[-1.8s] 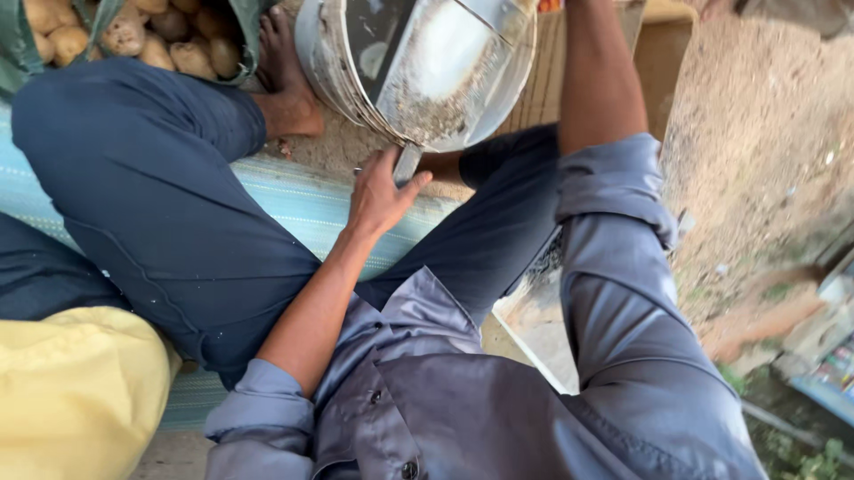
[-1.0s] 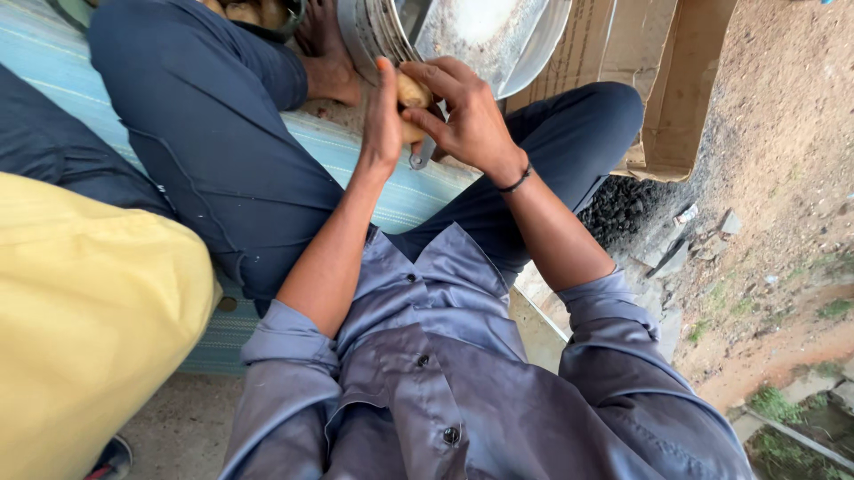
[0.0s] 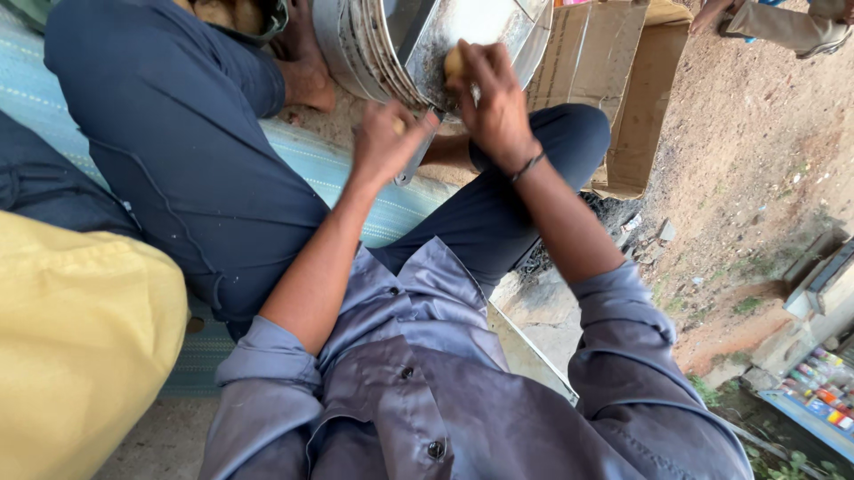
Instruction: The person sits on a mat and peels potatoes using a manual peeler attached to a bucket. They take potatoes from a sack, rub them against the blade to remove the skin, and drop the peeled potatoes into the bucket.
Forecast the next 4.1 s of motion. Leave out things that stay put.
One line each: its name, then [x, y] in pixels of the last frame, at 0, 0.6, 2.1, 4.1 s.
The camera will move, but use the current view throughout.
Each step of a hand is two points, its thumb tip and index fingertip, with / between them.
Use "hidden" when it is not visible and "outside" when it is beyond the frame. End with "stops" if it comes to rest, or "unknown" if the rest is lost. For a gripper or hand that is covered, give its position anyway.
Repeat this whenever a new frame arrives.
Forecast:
light brown potato: [455, 63] [462, 28] hidden hidden
left hand: [429, 118]/[411, 118] [424, 149]/[414, 101] [415, 154]/[410, 116] [416, 156]/[411, 115]
right hand: [471, 67]/[482, 33] [508, 18]/outside [519, 10]/outside outside

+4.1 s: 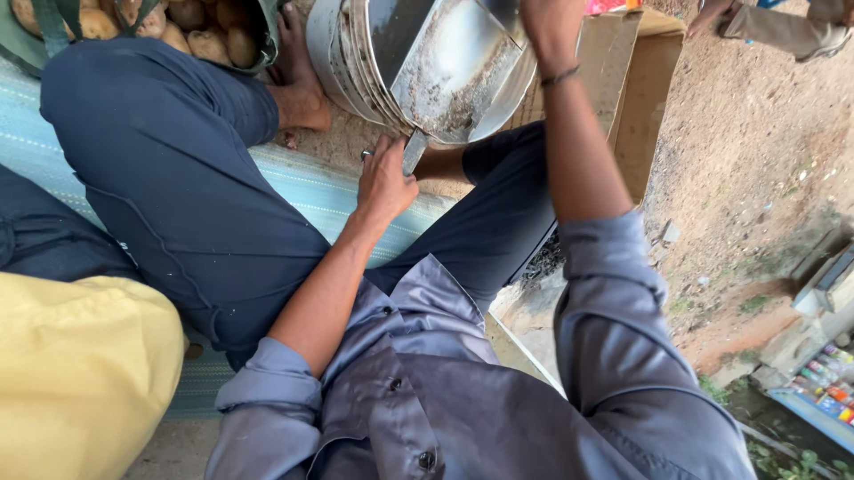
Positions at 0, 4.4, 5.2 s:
light brown potato: hidden [365, 125] [468, 97]
left hand: [410, 180]/[405, 140] [398, 121]/[379, 108] [402, 126]/[409, 123]
right hand: outside [700, 57]/[708, 48] [453, 122]/[469, 86]

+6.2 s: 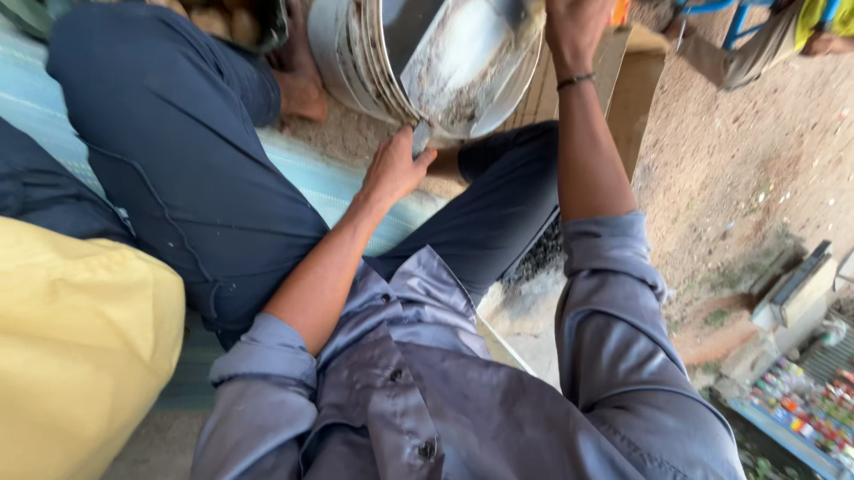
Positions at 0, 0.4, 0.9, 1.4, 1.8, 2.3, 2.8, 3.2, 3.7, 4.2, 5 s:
light brown potato: [514, 39] [547, 8] [503, 42] [508, 33] [519, 22] [534, 6] [464, 71] outside [484, 53] hidden hidden
left hand: [432, 157]/[415, 142] [434, 157]/[414, 139] [433, 159]/[415, 143] [433, 157]/[415, 136] [430, 164]/[413, 150] [428, 162]/[411, 148] [428, 157]/[414, 139] [429, 159]/[412, 149] [431, 162]/[414, 143] [427, 165]/[415, 153] [423, 175]/[406, 160]
right hand: outside/[555, 3] [581, 15]/outside [494, 65]/[518, 28] [521, 46]/[544, 18] [516, 52]/[543, 24] [510, 61]/[532, 34] [505, 44]/[520, 18] outside [480, 36]/[514, 6] outside outside

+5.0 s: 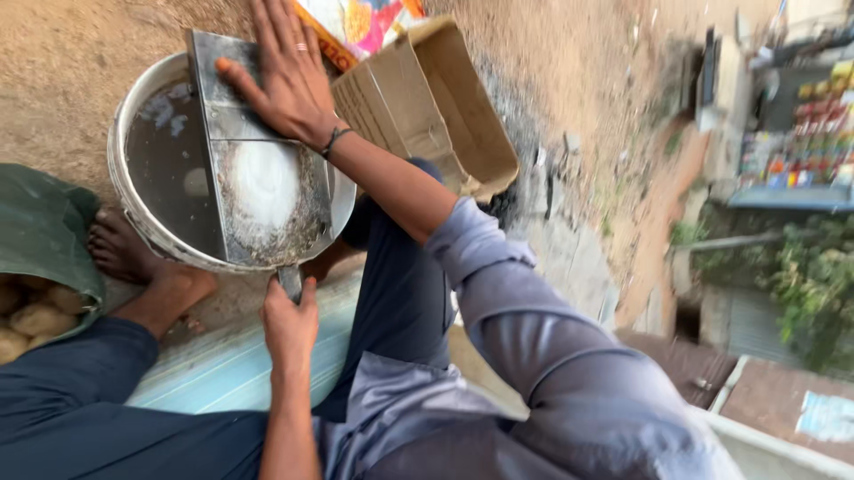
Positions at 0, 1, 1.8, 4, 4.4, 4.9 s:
left hand: [308, 288]/[288, 285] [292, 279]/[271, 281] [288, 286]/[269, 281] [10, 262]/outside outside outside
right hand: [224, 88]/[254, 13] [212, 178]/[203, 98] [198, 153]/[208, 69] [428, 56]/[418, 48] [285, 89]/[283, 108] [256, 85]/[264, 103]

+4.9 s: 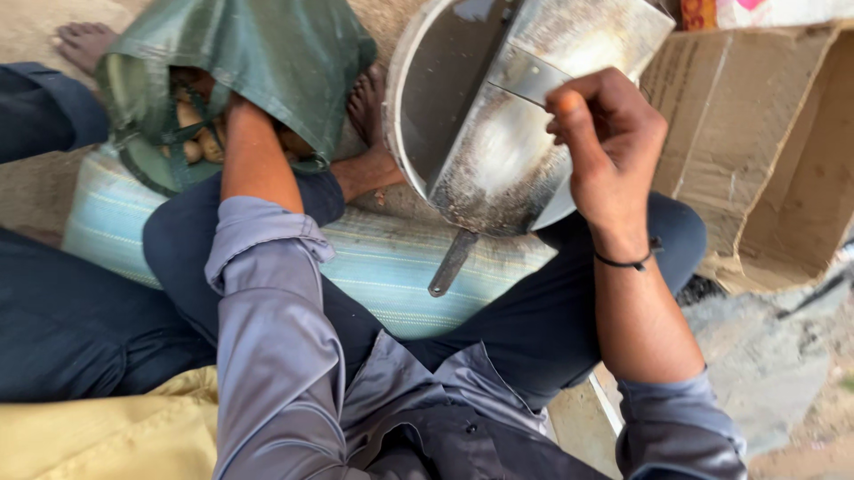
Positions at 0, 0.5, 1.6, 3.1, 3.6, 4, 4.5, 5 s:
light brown potato: hidden hidden [559, 155] outside [502, 103] [465, 163] [486, 149] [507, 135]
left hand: [260, 27]/[238, 25] [258, 31]/[235, 34] [401, 253]/[402, 254] [435, 258]/[417, 221] [442, 249]/[430, 208] [454, 256]/[440, 216] [470, 242]/[452, 204] [470, 240]/[457, 196]
right hand: [562, 94]/[555, 104] [511, 116]/[521, 121] [533, 160]/[554, 131] [486, 42]/[505, 29] [474, 117]/[482, 87] [480, 117]/[514, 95] [505, 95]/[540, 77] [502, 105]/[548, 85]

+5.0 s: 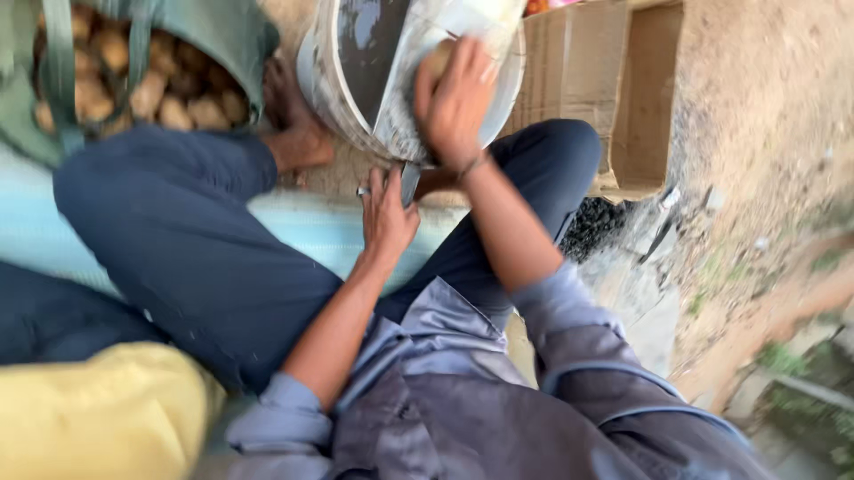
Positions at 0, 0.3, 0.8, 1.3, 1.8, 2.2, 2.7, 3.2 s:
left hand: [415, 185]/[400, 140] [415, 192]/[401, 148] [421, 205]/[403, 164] [414, 194]/[396, 152] [416, 208]/[397, 169] [416, 206]/[398, 167] [413, 191]/[397, 150] [412, 204]/[395, 165]
right hand: [437, 29]/[474, 6] [449, 26]/[490, 3] [449, 46]/[478, 22] [439, 31]/[475, 7] [451, 43]/[459, 33] [437, 64]/[467, 46] [438, 21]/outside [441, 33]/[470, 3]

